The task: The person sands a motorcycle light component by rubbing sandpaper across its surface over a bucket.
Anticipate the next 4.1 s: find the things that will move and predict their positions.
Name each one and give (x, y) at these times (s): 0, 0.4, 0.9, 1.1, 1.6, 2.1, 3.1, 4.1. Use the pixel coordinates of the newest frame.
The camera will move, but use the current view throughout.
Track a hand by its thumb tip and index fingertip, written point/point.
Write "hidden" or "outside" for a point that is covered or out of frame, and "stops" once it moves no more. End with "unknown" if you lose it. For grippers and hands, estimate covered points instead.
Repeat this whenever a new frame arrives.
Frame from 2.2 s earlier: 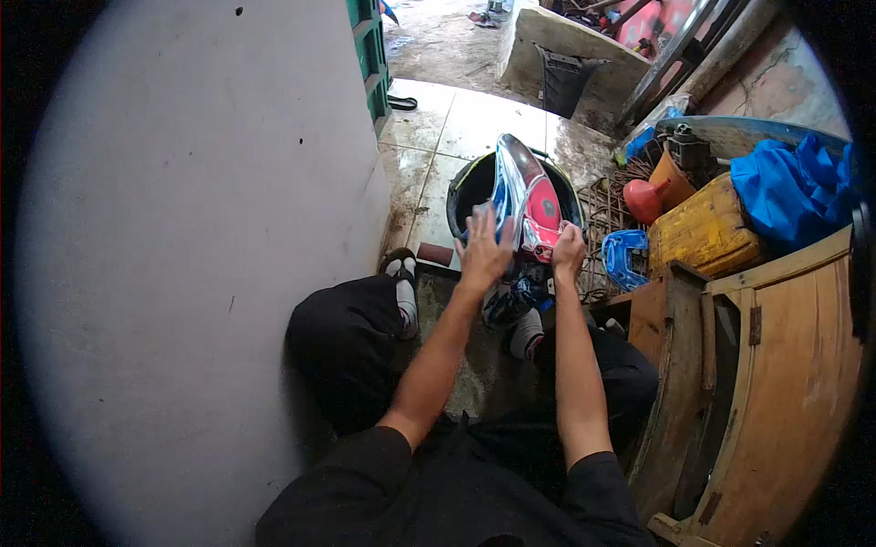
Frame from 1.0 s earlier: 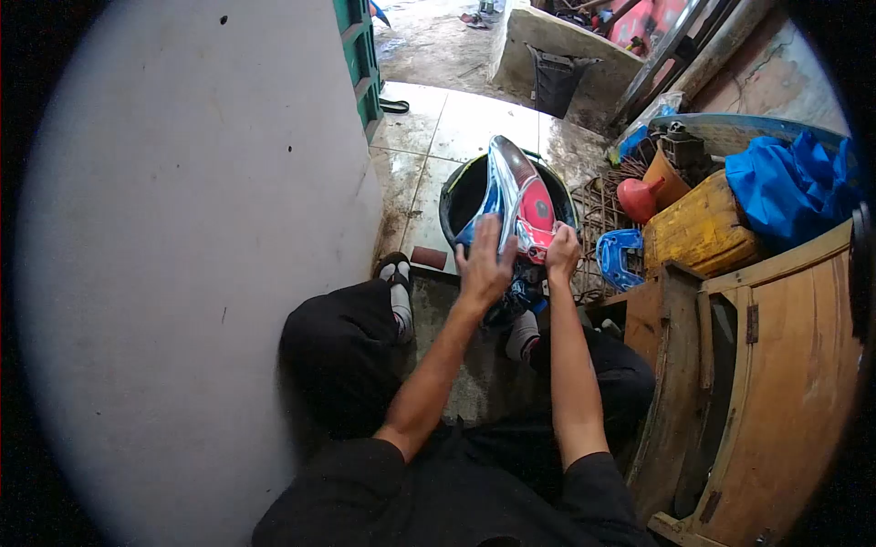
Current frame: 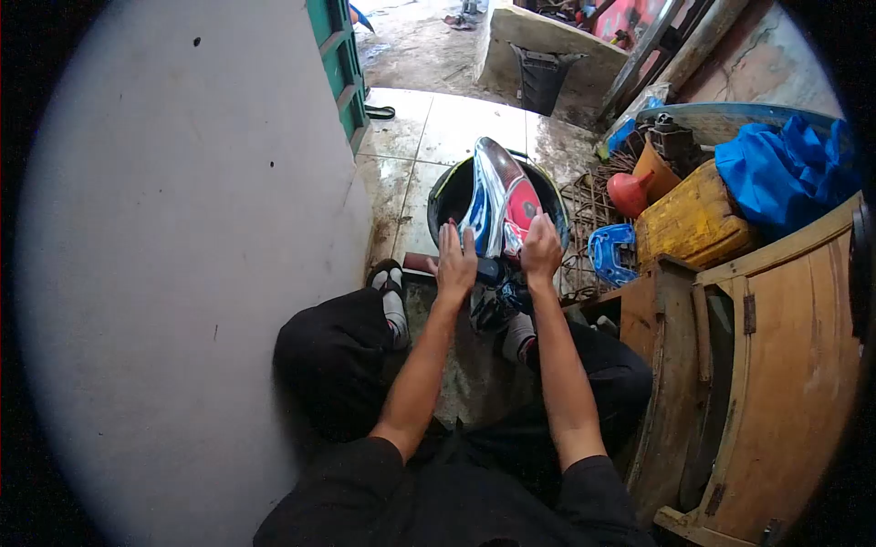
small piece of sandpaper: (449, 230) hidden hidden hidden (460, 229) hidden hidden (465, 216)
left hand: (478, 231)/(458, 218) (474, 242)/(461, 223) (486, 252)/(477, 227) (473, 246)/(466, 224) (475, 241)/(468, 220) (501, 236)/(488, 213) (492, 222)/(470, 211) (501, 223)/(469, 207)

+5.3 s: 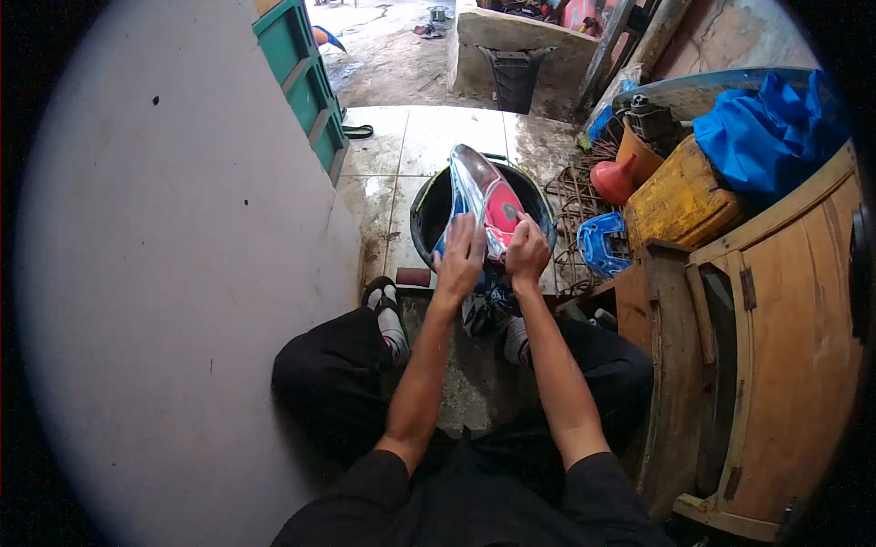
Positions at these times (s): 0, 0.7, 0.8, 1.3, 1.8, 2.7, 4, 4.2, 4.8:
left hand: (480, 233)/(469, 214) (469, 237)/(458, 215) (487, 238)/(467, 224) (470, 233)/(455, 222) (463, 250)/(448, 232) (452, 250)/(444, 233) (461, 268)/(444, 231) (470, 270)/(458, 233) (452, 260)/(439, 231)

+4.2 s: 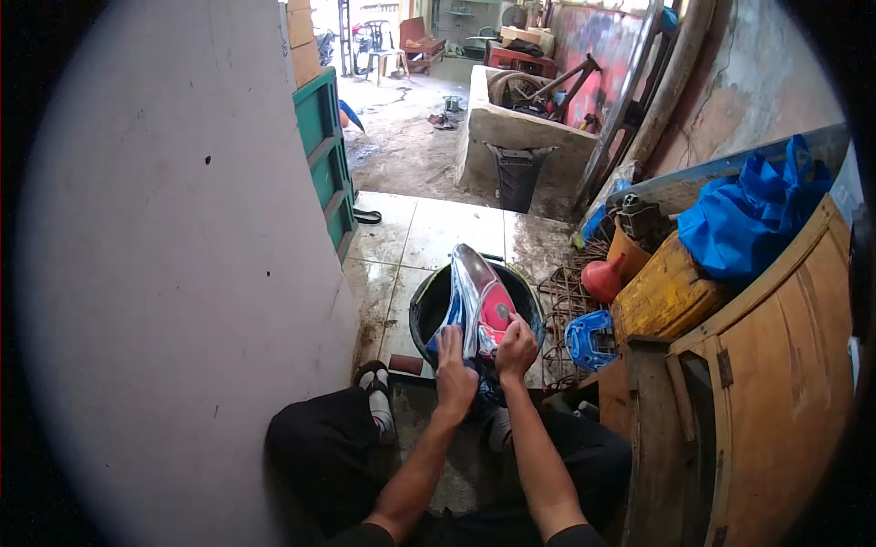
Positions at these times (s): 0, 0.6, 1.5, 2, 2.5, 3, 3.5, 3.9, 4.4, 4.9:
left hand: (462, 363)/(454, 328) (446, 353)/(436, 325) (443, 356)/(440, 324) (451, 366)/(448, 331) (454, 364)/(451, 330) (447, 357)/(448, 329) (440, 360)/(438, 332) (442, 363)/(441, 333) (454, 365)/(458, 331) (453, 365)/(447, 333)

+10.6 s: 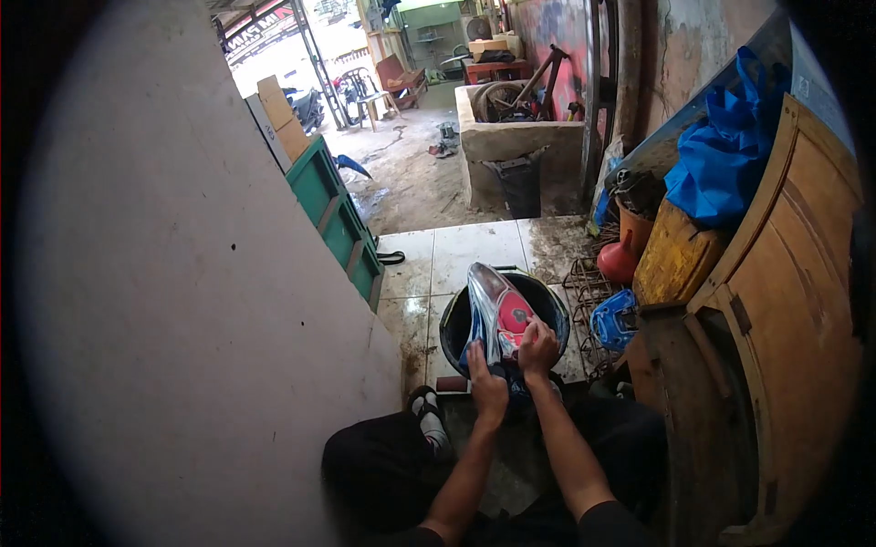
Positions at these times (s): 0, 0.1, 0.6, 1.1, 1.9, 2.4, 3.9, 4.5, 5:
left hand: (489, 375)/(476, 342) (478, 372)/(464, 342) (479, 371)/(466, 341) (487, 373)/(474, 342) (477, 374)/(470, 345) (475, 364)/(473, 338) (488, 367)/(487, 342) (488, 349)/(471, 336) (494, 346)/(476, 344)

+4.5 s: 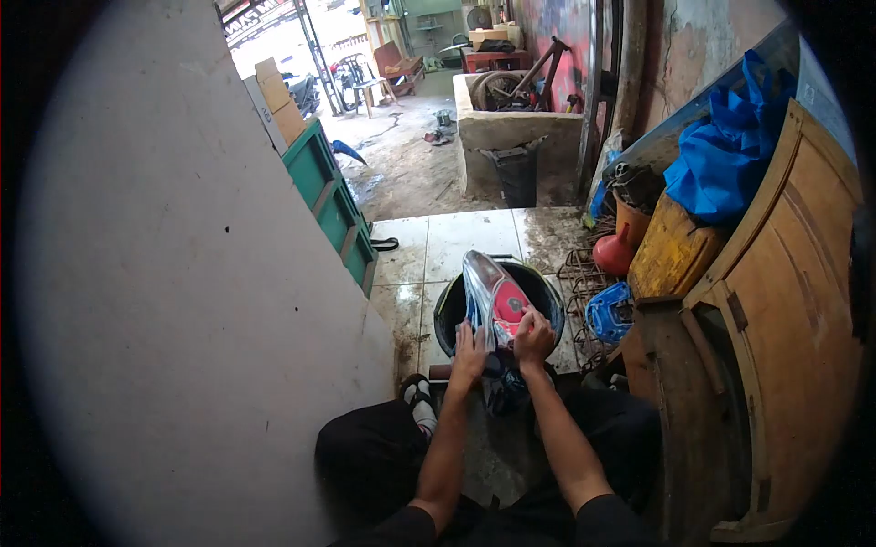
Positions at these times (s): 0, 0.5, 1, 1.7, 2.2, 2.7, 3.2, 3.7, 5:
left hand: (483, 338)/(465, 324) (489, 335)/(470, 332) (499, 330)/(484, 321) (496, 322)/(472, 306) (500, 313)/(479, 297) (503, 297)/(483, 286) (497, 296)/(472, 286) (494, 287)/(470, 281) (513, 314)/(489, 300)

